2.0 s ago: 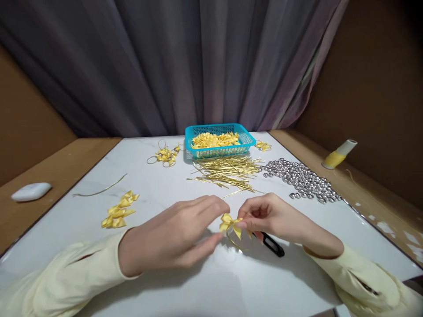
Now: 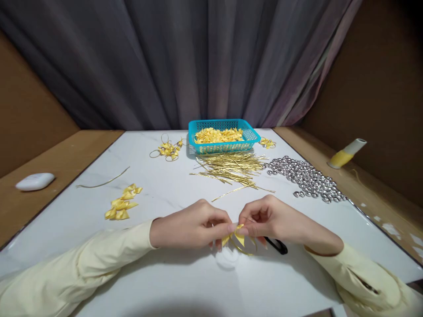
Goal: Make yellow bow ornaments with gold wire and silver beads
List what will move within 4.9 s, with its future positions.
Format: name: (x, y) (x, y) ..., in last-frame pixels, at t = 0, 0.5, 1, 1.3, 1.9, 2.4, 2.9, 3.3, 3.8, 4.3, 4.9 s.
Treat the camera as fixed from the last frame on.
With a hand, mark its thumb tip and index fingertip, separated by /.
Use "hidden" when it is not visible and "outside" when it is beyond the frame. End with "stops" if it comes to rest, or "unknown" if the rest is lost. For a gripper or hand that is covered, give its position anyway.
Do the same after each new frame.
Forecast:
yellow ribbon bow with gold wire loop: (235, 232) (235, 233) (234, 230) (232, 224) (229, 217) (226, 200) (228, 199) (228, 199) (231, 199) (233, 202) (238, 205)
left hand: (236, 230)/(231, 247) (235, 236)/(229, 250) (236, 232)/(231, 249) (229, 226)/(226, 243) (224, 222)/(222, 237) (226, 201)/(227, 216) (224, 202)/(226, 215) (225, 201)/(227, 215) (228, 201)/(234, 214) (230, 205)/(232, 219) (237, 205)/(239, 222)
right hand: (239, 236)/(245, 237) (240, 237)/(245, 238) (240, 231)/(243, 232) (254, 201)/(248, 213) (238, 214)/(228, 209) (242, 213)/(236, 219) (240, 209)/(236, 219) (241, 209)/(237, 219) (243, 208)/(239, 218) (239, 207)/(242, 219) (244, 209)/(247, 220)

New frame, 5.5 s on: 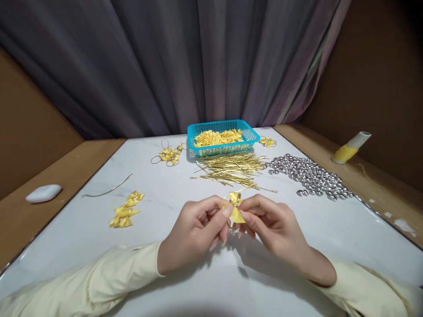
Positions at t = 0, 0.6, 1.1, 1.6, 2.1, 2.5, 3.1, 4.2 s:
left hand: (232, 209)/(235, 227) (232, 213)/(235, 225) (233, 212)/(236, 225) (233, 214)/(236, 226) (232, 213)/(236, 225) (230, 219)/(236, 226) (228, 220)/(234, 225) (232, 218)/(238, 229)
right hand: (242, 213)/(240, 220) (244, 216)/(241, 222) (245, 216)/(243, 223) (250, 218)/(247, 225) (253, 218)/(249, 226) (248, 218)/(247, 230) (251, 221)/(250, 232) (249, 219)/(250, 232)

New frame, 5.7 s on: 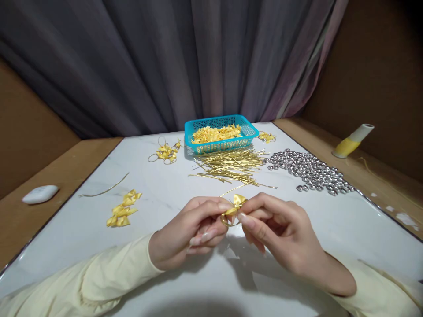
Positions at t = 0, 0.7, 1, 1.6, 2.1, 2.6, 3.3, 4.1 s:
yellow ribbon bow with gold wire loop: (235, 207) (237, 215) (243, 226) (233, 212) (236, 230) (235, 236) (235, 243) (232, 219)
left hand: (231, 207)/(231, 222) (232, 213)/(230, 230) (236, 226)/(239, 242) (226, 218)/(226, 229) (229, 223)/(227, 239) (228, 233)/(231, 249) (232, 239)/(224, 254) (229, 218)/(228, 234)
right hand: (243, 220)/(243, 226) (245, 232)/(246, 229) (247, 228)/(257, 226) (255, 221)/(253, 218) (235, 218)/(244, 231) (251, 192)/(262, 214) (240, 203)/(248, 219) (237, 222)/(231, 218)

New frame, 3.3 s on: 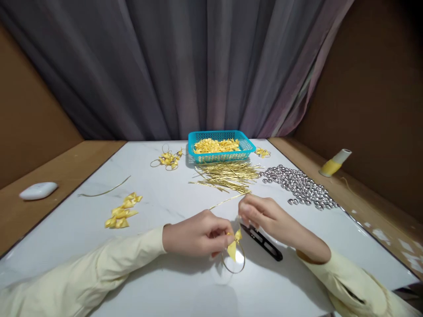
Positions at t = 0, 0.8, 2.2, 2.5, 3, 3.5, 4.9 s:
yellow ribbon bow with gold wire loop: (235, 243) (232, 222) (227, 229) (226, 229) (227, 232) (227, 230) (224, 218)
left hand: (232, 240)/(224, 253) (230, 220)/(228, 236) (224, 224)/(224, 237) (226, 234)/(225, 241) (226, 233)/(225, 242) (228, 232)/(222, 241) (224, 219)/(223, 229)
right hand: (241, 207)/(246, 222) (236, 225)/(231, 222) (234, 228)/(233, 239) (234, 230)/(229, 236) (233, 224)/(232, 234) (243, 207)/(238, 205) (231, 218)/(232, 222)

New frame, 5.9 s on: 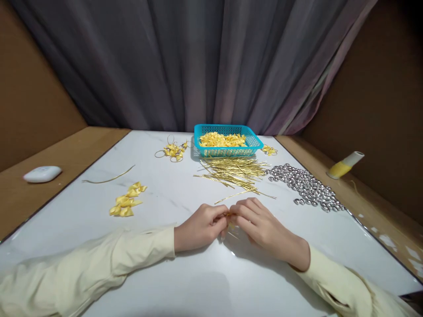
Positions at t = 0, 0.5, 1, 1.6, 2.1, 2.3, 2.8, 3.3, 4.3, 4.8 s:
yellow ribbon bow with gold wire loop: (231, 218) (230, 220) (231, 228) (232, 215) (229, 204) (232, 207) stops
left hand: (225, 220)/(225, 232) (228, 222)/(227, 231) (228, 223)/(227, 234) (232, 214)/(231, 227) (227, 208)/(225, 220) (229, 213)/(225, 230) (232, 215)/(229, 235) (234, 216)/(234, 232) (230, 213)/(224, 231) (231, 212)/(227, 229)
right hand: (240, 222)/(232, 229) (245, 223)/(231, 224) (239, 224)/(234, 232) (244, 210)/(241, 209) (240, 217)/(238, 225) (235, 221)/(242, 240) (235, 220)/(244, 240) (235, 219)/(245, 240) (237, 214)/(240, 217) (238, 210)/(242, 214)

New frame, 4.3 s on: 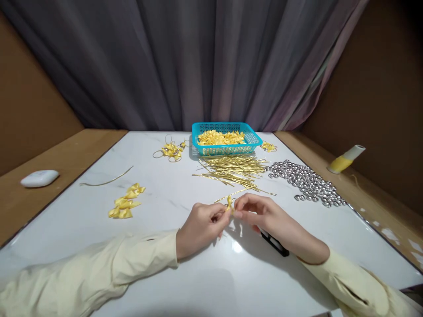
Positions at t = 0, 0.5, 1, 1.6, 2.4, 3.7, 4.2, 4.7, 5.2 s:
yellow ribbon bow with gold wire loop: (229, 204) (232, 204) (235, 206) (236, 221) (225, 227) (224, 219) (225, 235) (223, 241) (221, 243)
black thread snips: (274, 243) (274, 243) (274, 243) (274, 243) (274, 243) (274, 235) (267, 236) (263, 238) (260, 241)
left hand: (229, 212)/(223, 231) (230, 211)/(226, 229) (230, 209)/(229, 222) (234, 219)/(230, 231) (241, 213)/(240, 223) (241, 206)/(247, 205) (248, 225)/(252, 222) (249, 234)/(250, 234) (245, 237)/(247, 234)
right hand: (235, 213)/(239, 215) (237, 209)/(241, 213) (250, 208)/(250, 213) (251, 200)/(249, 200) (256, 193)/(259, 194) (268, 231)/(253, 241) (254, 228)/(247, 237) (250, 231)/(249, 241) (251, 231)/(249, 243)

